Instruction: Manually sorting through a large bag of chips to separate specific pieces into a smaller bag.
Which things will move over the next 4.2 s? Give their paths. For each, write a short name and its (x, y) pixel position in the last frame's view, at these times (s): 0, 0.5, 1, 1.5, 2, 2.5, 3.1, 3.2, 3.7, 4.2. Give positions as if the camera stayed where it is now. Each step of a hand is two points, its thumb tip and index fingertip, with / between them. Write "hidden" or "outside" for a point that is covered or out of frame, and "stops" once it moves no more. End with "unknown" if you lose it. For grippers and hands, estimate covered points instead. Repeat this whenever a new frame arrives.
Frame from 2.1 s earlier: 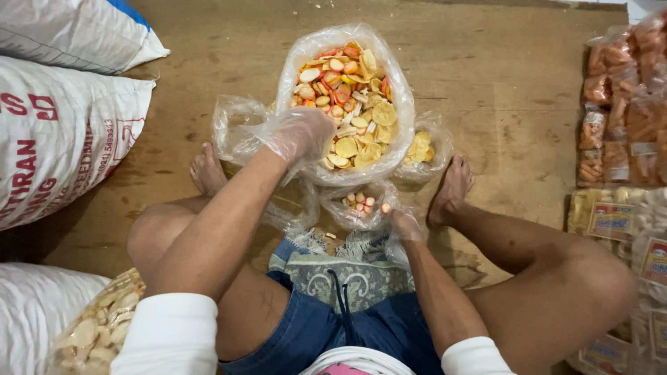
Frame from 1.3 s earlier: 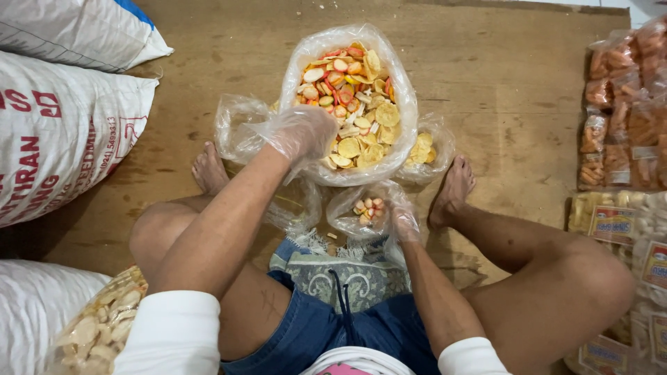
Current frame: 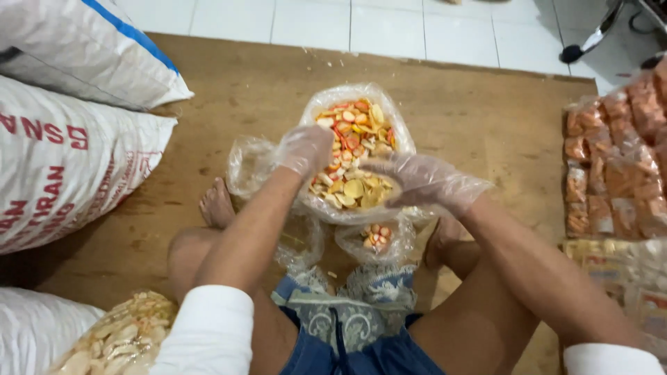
orange chip: hidden hidden hidden (374, 147) (392, 200) hidden hidden hidden hidden hidden
red-rimmed chip: hidden hidden hidden hidden hidden hidden (386, 164) (389, 178) hidden hidden
left hand: (322, 147)/(319, 151) (327, 146)/(326, 149) (340, 153)/(341, 156) (366, 156)/(364, 158) (341, 160)/(339, 159) (351, 172)/(351, 174) (371, 158)/(374, 157) (350, 142)/(348, 144) (313, 142)/(309, 144) (341, 147)/(341, 150)
right hand: (385, 199)/(357, 154) (380, 182)/(357, 145) (380, 172)/(366, 138) (379, 163)/(379, 162) (398, 203)/(399, 199) (394, 203)/(397, 191) (394, 176)/(396, 177) (398, 186)/(403, 187) (401, 219)/(402, 195) (381, 179)/(379, 158)

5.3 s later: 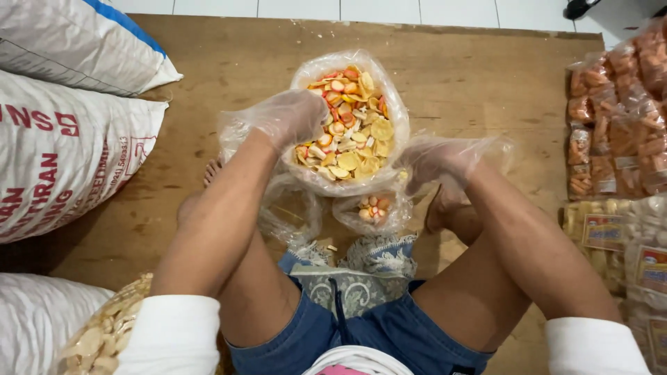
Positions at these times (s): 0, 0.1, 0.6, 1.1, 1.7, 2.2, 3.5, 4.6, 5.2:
red-rimmed chip: hidden hidden hidden hidden (363, 137) (392, 183) hidden hidden hidden
left hand: (316, 130)/(313, 130) (314, 126)/(309, 128) (305, 120)/(303, 121) (312, 122)/(311, 127) (349, 134)/(349, 135) (307, 129)/(305, 136) (306, 130)/(304, 135) (356, 132)/(358, 131) (308, 133)/(304, 136)
right hand: (410, 192)/(396, 173) (406, 188)/(389, 160) (393, 178)/(382, 156) (364, 158)/(371, 136) (369, 148)/(381, 150) (404, 185)/(397, 179) (377, 173)/(374, 158) (366, 135)/(378, 135) (378, 142)/(386, 146)

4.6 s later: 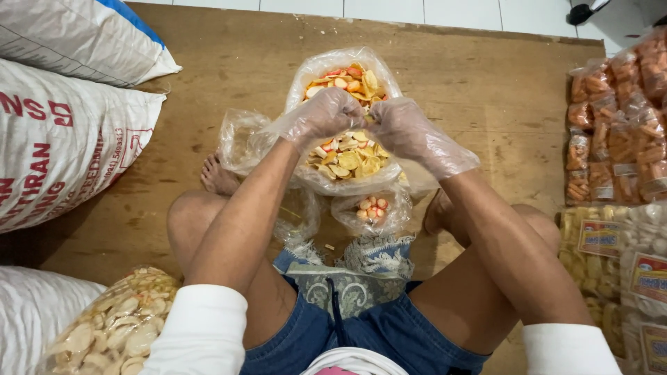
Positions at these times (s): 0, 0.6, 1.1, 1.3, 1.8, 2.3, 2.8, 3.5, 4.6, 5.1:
left hand: (359, 129)/(361, 128) (311, 128)/(306, 131) (307, 129)/(304, 132) (309, 123)/(306, 128) (350, 119)/(349, 122) (362, 131)/(364, 127) (354, 131)/(353, 133) (325, 129)/(324, 133) (361, 127)/(367, 128) (344, 117)/(343, 118)
right hand: (369, 133)/(382, 133) (381, 140)/(389, 144) (384, 172)/(389, 168) (395, 180)/(393, 173) (369, 139)/(373, 132) (370, 138)/(374, 138) (383, 145)/(377, 143) (404, 182)/(400, 178) (379, 143)/(379, 143) (386, 160)/(388, 156)

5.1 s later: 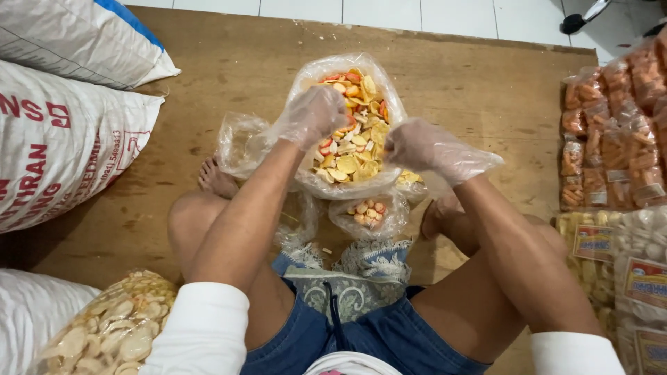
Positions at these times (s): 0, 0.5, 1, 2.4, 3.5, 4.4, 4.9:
left hand: (343, 122)/(341, 123) (319, 125)/(317, 129) (331, 120)/(328, 123) (366, 136)/(367, 130) (293, 141)/(296, 135) (308, 139)/(309, 142) (311, 137)/(310, 141)
right hand: (384, 164)/(386, 160) (392, 192)/(396, 182) (381, 181)/(387, 175) (375, 137)/(377, 139) (405, 190)/(404, 178) (382, 187)/(387, 179) (381, 188)/(389, 180)

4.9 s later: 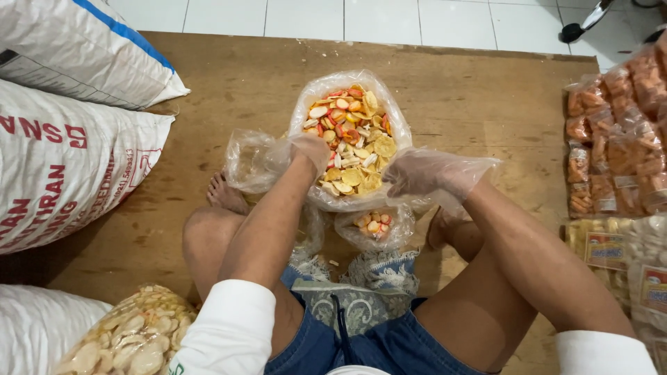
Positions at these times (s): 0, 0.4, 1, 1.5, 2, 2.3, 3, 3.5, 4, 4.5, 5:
red-orange chip: hidden hidden hidden (371, 132) (390, 174) hidden hidden hidden hidden hidden hidden
round yellow chip: hidden hidden hidden hidden hidden hidden hidden (376, 154) (408, 146) hidden hidden
left hand: (315, 149)/(314, 153) (317, 150)/(314, 152) (335, 157)/(334, 152) (367, 138)/(367, 135) (353, 138)/(346, 139) (320, 144)/(316, 141) (343, 162)/(339, 163) (361, 155)/(361, 156) (359, 170)/(364, 164) (333, 181)/(335, 178) (358, 152)/(355, 154)
right hand: (387, 198)/(393, 190) (384, 198)/(394, 191) (383, 173)/(388, 167) (374, 143)/(377, 147) (394, 175)/(397, 178) (419, 192)/(409, 184) (399, 177)/(398, 166) (385, 166)/(389, 157) (417, 150)/(421, 154) (443, 148)/(448, 145) (399, 160)/(397, 152)

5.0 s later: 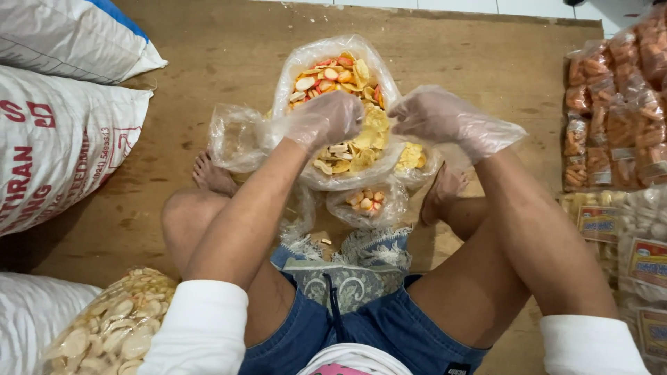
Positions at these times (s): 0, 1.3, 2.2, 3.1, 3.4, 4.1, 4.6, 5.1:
left hand: (354, 128)/(350, 130) (340, 160)/(339, 160) (350, 131)/(346, 134) (340, 146)/(338, 151) (349, 145)/(350, 143) (330, 133)/(332, 134) (315, 131)/(314, 137) (329, 143)/(323, 144)
right hand: (396, 136)/(395, 127) (416, 136)/(429, 130) (417, 140)/(418, 137) (417, 147)/(422, 142) (394, 150)/(396, 141) (422, 143)/(432, 137) (435, 136)/(447, 129) (414, 147)/(428, 144)

